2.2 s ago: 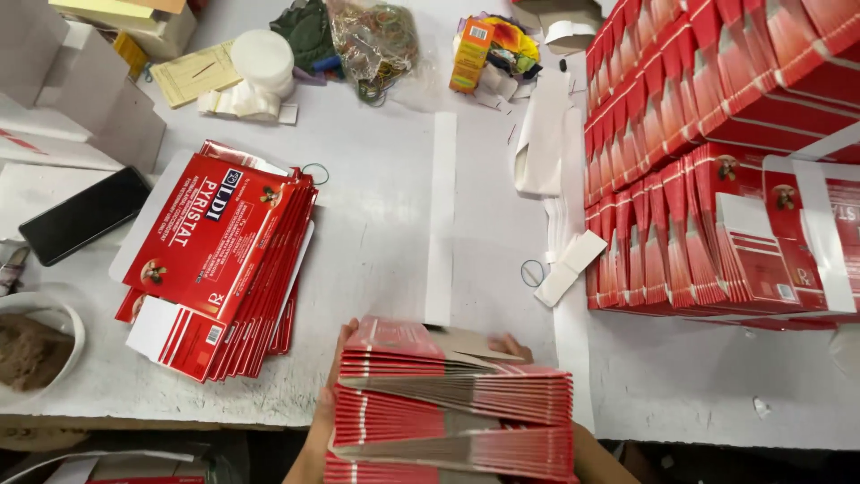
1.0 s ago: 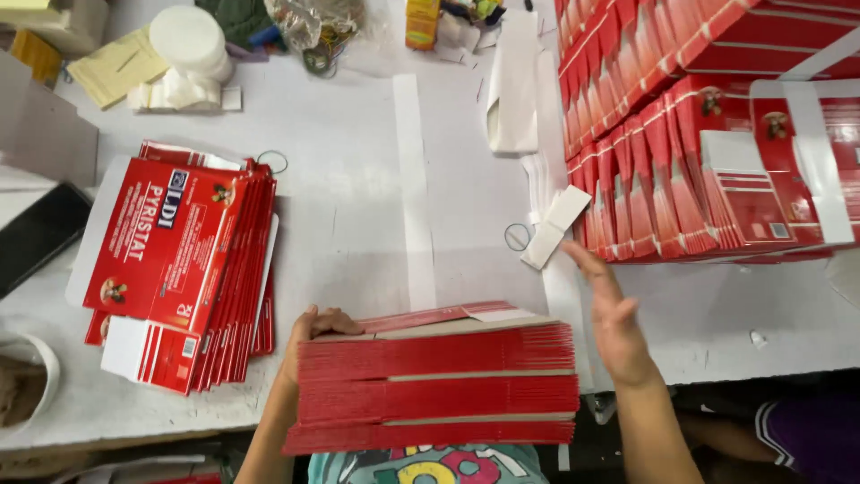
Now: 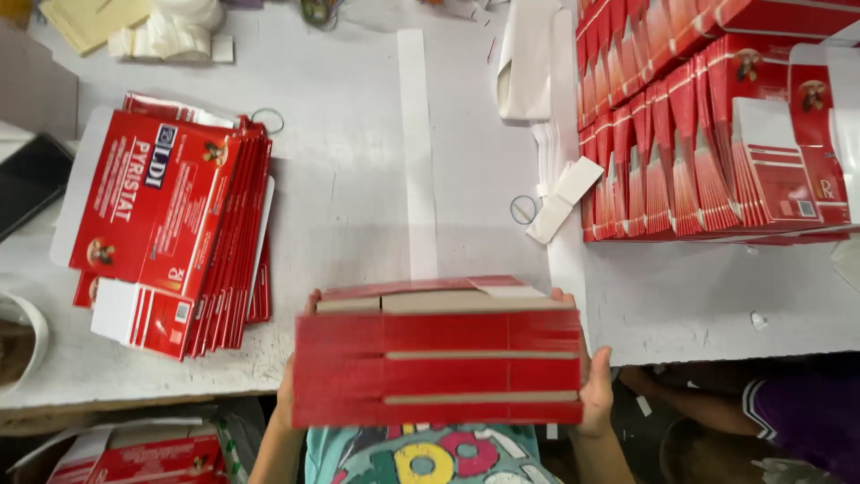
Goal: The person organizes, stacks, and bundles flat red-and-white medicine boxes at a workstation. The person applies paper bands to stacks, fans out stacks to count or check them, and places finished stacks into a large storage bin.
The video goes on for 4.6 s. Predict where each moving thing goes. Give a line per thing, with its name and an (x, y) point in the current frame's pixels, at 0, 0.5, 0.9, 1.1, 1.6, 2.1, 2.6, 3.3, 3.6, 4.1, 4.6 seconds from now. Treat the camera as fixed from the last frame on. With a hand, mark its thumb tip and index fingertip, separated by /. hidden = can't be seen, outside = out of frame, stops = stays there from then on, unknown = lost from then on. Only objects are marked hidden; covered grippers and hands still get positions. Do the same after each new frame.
stack of flat red medicine boxes: (438, 358) (443, 361) (453, 363) (456, 360) (451, 359) (451, 365) (433, 360) (431, 363) (434, 367) (430, 350) (439, 327)
left hand: (313, 341)/(317, 302) (322, 306)/(341, 279) (319, 323)/(334, 288) (321, 319)/(335, 285) (317, 283)/(349, 289) (333, 287)/(346, 289) (357, 363)/(338, 308) (352, 363)/(351, 313) (359, 375)/(361, 331) (356, 349)/(333, 284) (363, 351)/(360, 301)
right hand: (607, 344)/(563, 301) (586, 312)/(551, 299) (636, 349)/(574, 298) (637, 336)/(577, 290) (574, 315)/(559, 306) (554, 359)/(558, 319) (543, 394)/(555, 312) (527, 401)/(533, 313) (540, 400)/(534, 316) (516, 388)/(539, 284) (526, 355)/(529, 274)

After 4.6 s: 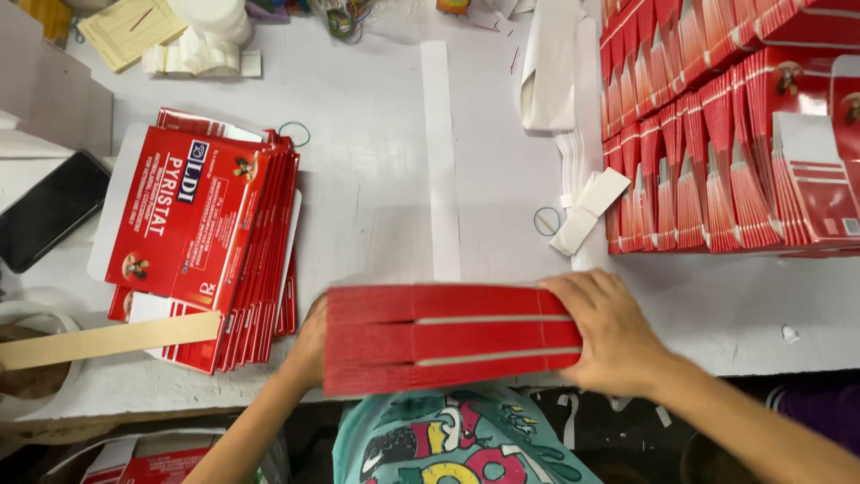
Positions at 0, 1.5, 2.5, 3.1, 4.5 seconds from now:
stack of flat red medicine boxes: (451, 337) (451, 254) (452, 250) stops
left hand: (376, 361)/(372, 311) (444, 308)/(456, 215) stops
right hand: (542, 366)/(544, 284) (514, 212)/(493, 205) (463, 370)/(459, 356) (452, 373)/(447, 372) (488, 396)/(483, 415)

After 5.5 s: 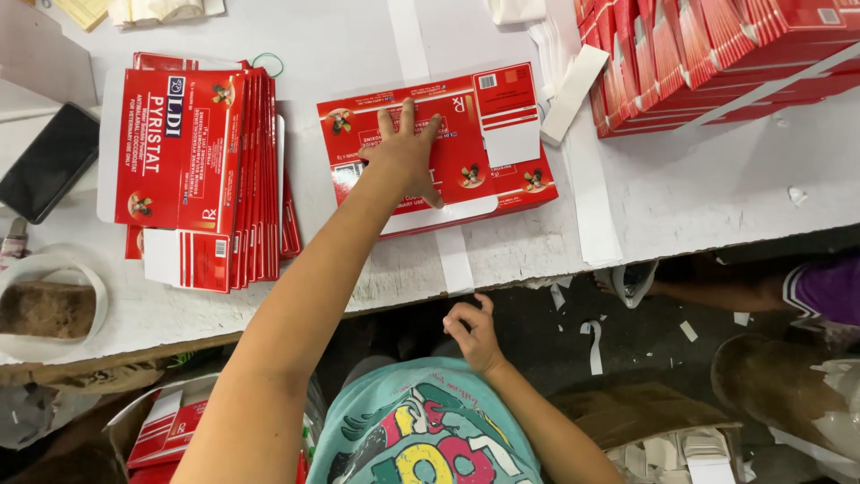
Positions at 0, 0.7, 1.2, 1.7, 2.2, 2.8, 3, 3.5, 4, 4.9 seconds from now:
long white paper band: (408, 47) (408, 47) (408, 47) (408, 47) (454, 269) (457, 259) (460, 251) (447, 203) (449, 202) (446, 188)
left hand: (435, 213)/(438, 116) (435, 212)/(436, 115) (435, 213)/(436, 116) (437, 213)/(439, 115) (434, 214)/(435, 114) (432, 213)/(433, 114) (430, 213)/(431, 114) (438, 210)/(419, 127) (451, 202)/(416, 119) (452, 203)/(402, 112)
right hand: (446, 321)/(452, 330) (507, 272)/(492, 304) (494, 249)/(485, 241) (472, 305)/(470, 304) (473, 309)/(473, 290) (486, 268)/(460, 256) (489, 251)/(462, 240) (450, 173)/(444, 167) (447, 167)/(447, 160) (439, 71)/outside

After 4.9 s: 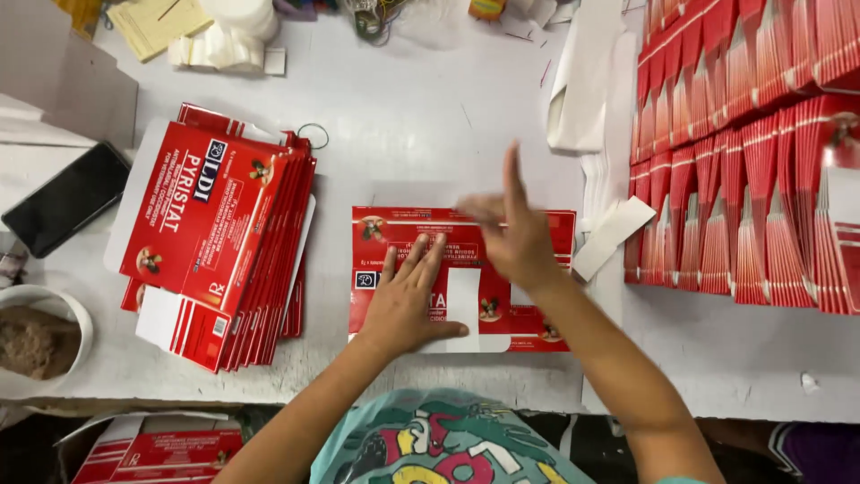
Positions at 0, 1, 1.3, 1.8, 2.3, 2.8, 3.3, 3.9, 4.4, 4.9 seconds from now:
long white paper band: (462, 293) (460, 268) (460, 274) (460, 264) (461, 262) (460, 263) (460, 262) (460, 263) (460, 264) (457, 270)
folded white tape strips: (611, 237) (611, 237) (611, 237) (615, 218) (604, 221) (592, 224) (582, 236) (580, 237) (578, 237) (569, 234)
left hand: (466, 337)/(437, 237) (463, 335)/(459, 261) (463, 334)/(460, 266) (464, 328)/(457, 266) (466, 328)/(459, 264) (466, 330)/(458, 265) (465, 331)/(458, 265) (465, 330)/(458, 265) (465, 331)/(456, 265) (460, 333)/(456, 279)
right hand: (483, 217)/(510, 151) (423, 219)/(463, 175) (422, 217)/(466, 174) (594, 233)/(598, 228) (590, 229)/(646, 215) (601, 252)/(599, 235) (574, 250)/(589, 236) (574, 256)/(582, 233) (567, 245)/(573, 239) (603, 278)/(607, 270)

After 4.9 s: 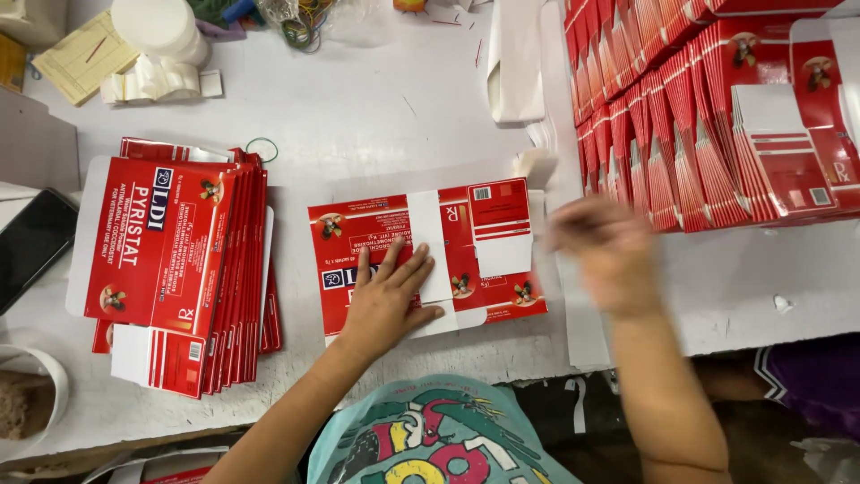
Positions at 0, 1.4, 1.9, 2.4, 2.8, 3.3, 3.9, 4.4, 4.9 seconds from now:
stack of flat red medicine boxes: (427, 261) (428, 271) (431, 297) (454, 416) (447, 380) (440, 376) (480, 394) outside (847, 113)
long white paper band: (430, 251) (431, 267) (437, 297) (465, 422) (456, 384) (452, 380) (503, 389) outside outside
left hand: (442, 312)/(430, 260) (442, 322)/(391, 248) (343, 272)/(325, 242) (367, 456)/(292, 371) (367, 438)/(291, 352) (359, 439)/(326, 352) (380, 409)/(344, 317) outside/(757, 9) (741, 71)/(691, 141)
right hand: (562, 230)/(564, 222) (453, 263)/(443, 235) (519, 251)/(528, 214) (547, 422)/(593, 338) (525, 386)/(539, 326) (521, 332)/(512, 310) (570, 445)/(564, 384) outside outside

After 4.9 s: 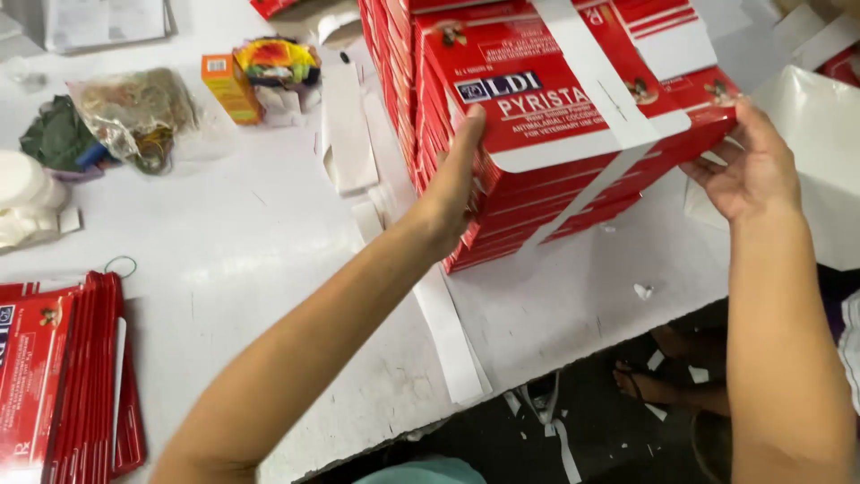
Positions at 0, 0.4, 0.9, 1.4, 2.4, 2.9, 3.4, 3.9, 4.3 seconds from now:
stack of flat red medicine boxes: (578, 87) (603, 67) (603, 67) (603, 67) (603, 67) (603, 67) hidden hidden hidden
long white paper band: (598, 78) (638, 62) (638, 62) (638, 62) hidden hidden hidden hidden hidden
long white paper band: hidden hidden (447, 281) (435, 334) (268, 263) stops
left hand: (474, 74)/(481, 141) (359, 175)/(376, 176) (342, 360)/(346, 348) (435, 246)/(435, 236) (283, 366)/(260, 339) outside outside outside outside
right hand: (753, 89)/(729, 84) (654, 220)/(660, 220) (468, 295)/(475, 292) (445, 390)/(446, 376) (336, 380)/(336, 344) (331, 400)/(315, 366) (229, 453)/(222, 420) (213, 425)/(206, 401) (204, 422)/(191, 403)

